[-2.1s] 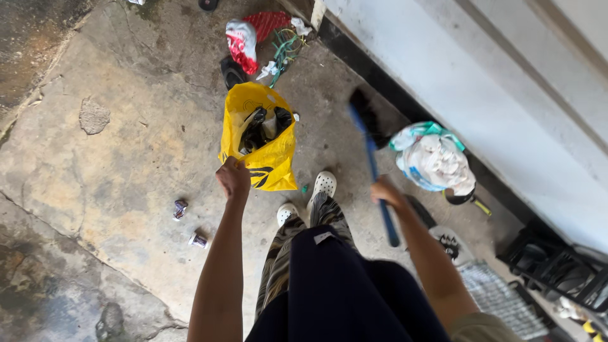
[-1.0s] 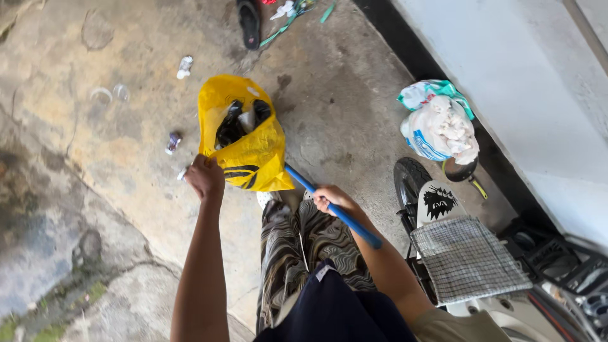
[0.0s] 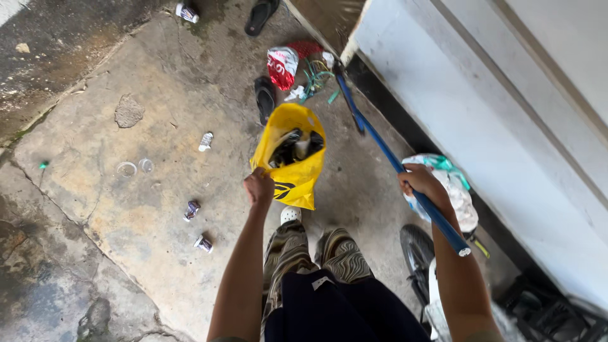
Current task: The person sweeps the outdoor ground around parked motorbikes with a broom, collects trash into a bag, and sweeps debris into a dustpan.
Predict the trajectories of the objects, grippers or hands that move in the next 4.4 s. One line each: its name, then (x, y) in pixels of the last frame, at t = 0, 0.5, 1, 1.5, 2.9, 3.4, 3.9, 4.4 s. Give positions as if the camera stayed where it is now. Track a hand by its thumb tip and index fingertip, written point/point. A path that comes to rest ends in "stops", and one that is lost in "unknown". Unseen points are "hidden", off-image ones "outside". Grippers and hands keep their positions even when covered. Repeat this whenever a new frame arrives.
blue broom: (383, 147) (348, 67) (343, 30) (335, 36) (352, 44) (352, 48) (362, 72) (344, 142)
yellow plastic bag: (291, 157) (270, 112) (262, 85) (265, 84) (272, 91) (276, 110) (276, 120) (286, 159)
red and silver foil balloon: (286, 65) (286, 65) (244, 73) (219, 98) stops
tangled green string: (316, 78) (316, 78) (279, 72) (262, 69) stops
white tissue: (329, 60) (312, 54) (296, 48) (261, 46) (246, 34) stops
left hand: (266, 173)/(264, 172) (265, 139)/(263, 141) (257, 122)/(256, 123) (264, 117)/(263, 118) (272, 124)/(270, 126) (274, 139)/(273, 141) (276, 147)/(274, 149) (271, 179)/(270, 179)
right hand: (399, 178)/(401, 178) (347, 81)/(352, 82) (377, 58)/(374, 56) (367, 51)/(363, 49) (365, 63)/(367, 60) (363, 68)/(362, 66) (394, 93)/(391, 91) (364, 150)/(366, 149)

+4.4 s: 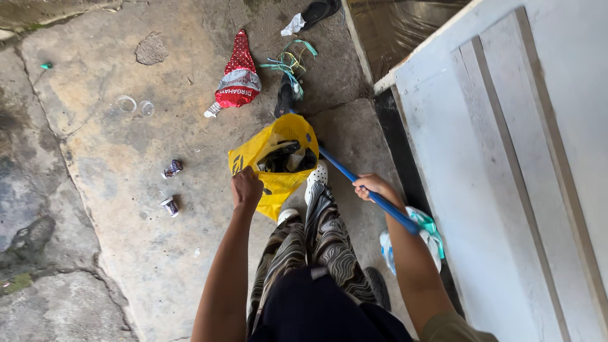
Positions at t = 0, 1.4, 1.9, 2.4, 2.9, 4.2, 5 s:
blue broom: (340, 168) (419, 180) (410, 176) (388, 173) (313, 186) (348, 53) (345, 61)
yellow plastic bag: (276, 162) (380, 121) (375, 129) stops
left hand: (254, 175)/(254, 175) (368, 136)/(366, 135) (370, 151)/(364, 143) (312, 174)/(313, 171) (228, 206)/(229, 200) (285, 93)/(285, 93) (292, 110)/(282, 100)
right hand: (356, 183)/(358, 183) (453, 185)/(435, 183) (436, 187)/(432, 188) (410, 187)/(412, 188) (316, 198)/(321, 201) (354, 58)/(348, 59) (350, 68)/(347, 62)

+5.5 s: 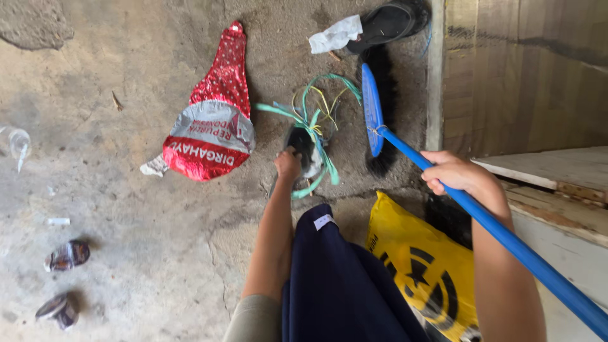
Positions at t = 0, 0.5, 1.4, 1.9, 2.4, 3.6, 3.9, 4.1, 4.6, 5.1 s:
blue broom: (416, 159) (463, 200) (506, 262) (264, 315) (440, 281) (353, 265) (437, 181) (384, 148) (402, 95) (319, 87)
black flip-flop: (301, 152) (179, 147) outside outside (96, 306) (391, 105) (486, 140) outside (479, 89) (397, 118)
left hand: (302, 157)/(295, 150) (215, 155)/(209, 156) (110, 290)/(106, 285) (151, 309)/(139, 300) (172, 290)/(154, 280) (343, 163)/(333, 141) (392, 211)/(408, 154) (437, 179)/(447, 134) (460, 71)/(466, 48) (344, 72)/(347, 69)
right hand: (425, 178)/(415, 158) (516, 276)/(508, 231) outside/(524, 308) outside (422, 335)/(428, 319) (437, 305)/(409, 287) (560, 252)/(525, 234) (584, 176)/(551, 175) (463, 115)/(454, 128) (409, 134)/(407, 140)

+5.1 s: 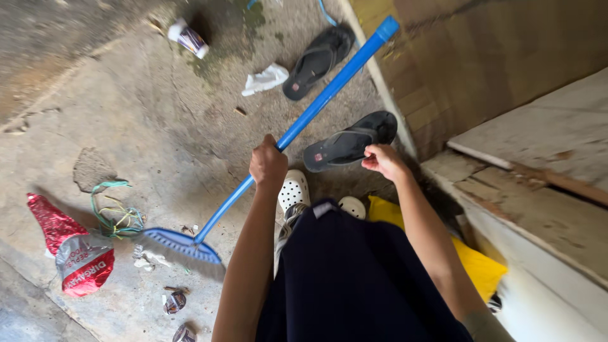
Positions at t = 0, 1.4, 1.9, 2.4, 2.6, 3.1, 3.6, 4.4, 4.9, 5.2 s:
blue broom: (258, 171) (275, 155) (285, 173) (286, 182) (400, 175) (440, 164) (360, 163) (332, 78) (328, 84) (251, 88)
black flip-flop: (350, 142) (362, 152) stops
black flip-flop: (318, 62) (335, 94) (343, 121) stops
left hand: (273, 151)/(275, 146) (283, 142)/(286, 142) (301, 156)/(301, 152) (345, 178)/(348, 159) (353, 207)/(338, 165) (246, 309)/(240, 295) (190, 285)/(190, 270) (197, 275)/(194, 262) (188, 287)/(186, 272) (197, 296)/(195, 282)
right hand: (368, 147)/(368, 154) (344, 100)/(344, 97) (349, 129)/(345, 133) (405, 235)/(366, 207) (467, 254)/(443, 229) (390, 211)/(391, 204) (433, 261)/(428, 250) (361, 144)/(372, 147) (424, 175)/(404, 151) (290, 131)/(292, 122)

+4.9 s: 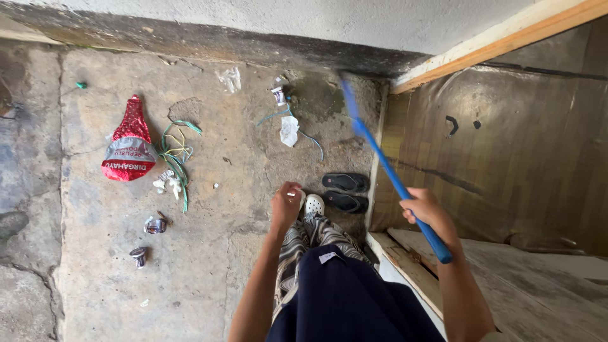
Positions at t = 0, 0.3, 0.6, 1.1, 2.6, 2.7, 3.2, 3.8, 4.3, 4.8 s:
blue broom: (383, 161) (347, 142) (313, 141) (343, 176) (210, 341) outside (190, 253) outside (103, 263) outside
tangled green string: (178, 155) (178, 155) (178, 155) (178, 155) (178, 155) (178, 155) (114, 237) (188, 121) stops
white tissue: (289, 130) (289, 130) (280, 138) (203, 106) stops
purple plastic cup: (279, 96) (279, 96) (249, 111) (183, 139) (183, 139) (183, 139) (183, 139) (183, 139) (183, 139) hidden
crushed purple plastic cup: (156, 224) (156, 224) (156, 224) (156, 224) (156, 224) (156, 224) (156, 224) (156, 224) (152, 176) hidden
purple plastic cup: (139, 256) (139, 256) (139, 256) (139, 256) (139, 256) (139, 256) (139, 256) (139, 256) (131, 186) (188, 113)
blue string: (298, 129) (298, 129) (263, 119) (222, 108) stops
left hand: (297, 190)/(297, 186) (290, 197)/(291, 193) (285, 203)/(286, 198) (283, 215)/(284, 209) outside/(193, 341) outside outside outside outside outside
right hand: (394, 200)/(391, 192) (350, 165)/(352, 163) (350, 175)/(345, 170) (347, 195)/(353, 196) (249, 330)/(245, 324) (239, 339)/(237, 333) (227, 264)/(227, 255) outside (130, 273)/(132, 269) outside

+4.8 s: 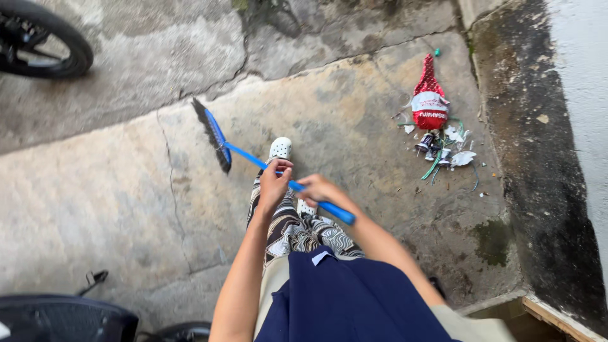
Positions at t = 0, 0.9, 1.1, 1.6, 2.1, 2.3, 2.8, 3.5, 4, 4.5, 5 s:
blue broom: (266, 168) (379, 86) (336, 31) outside outside outside outside outside outside outside outside
left hand: (289, 169)/(290, 166) (274, 63)/(275, 62) (260, 29)/(262, 29) outside outside outside outside outside outside outside outside
right hand: (304, 197)/(299, 191) (385, 113)/(385, 113) (351, 71)/(350, 69) outside outside outside outside outside outside outside outside

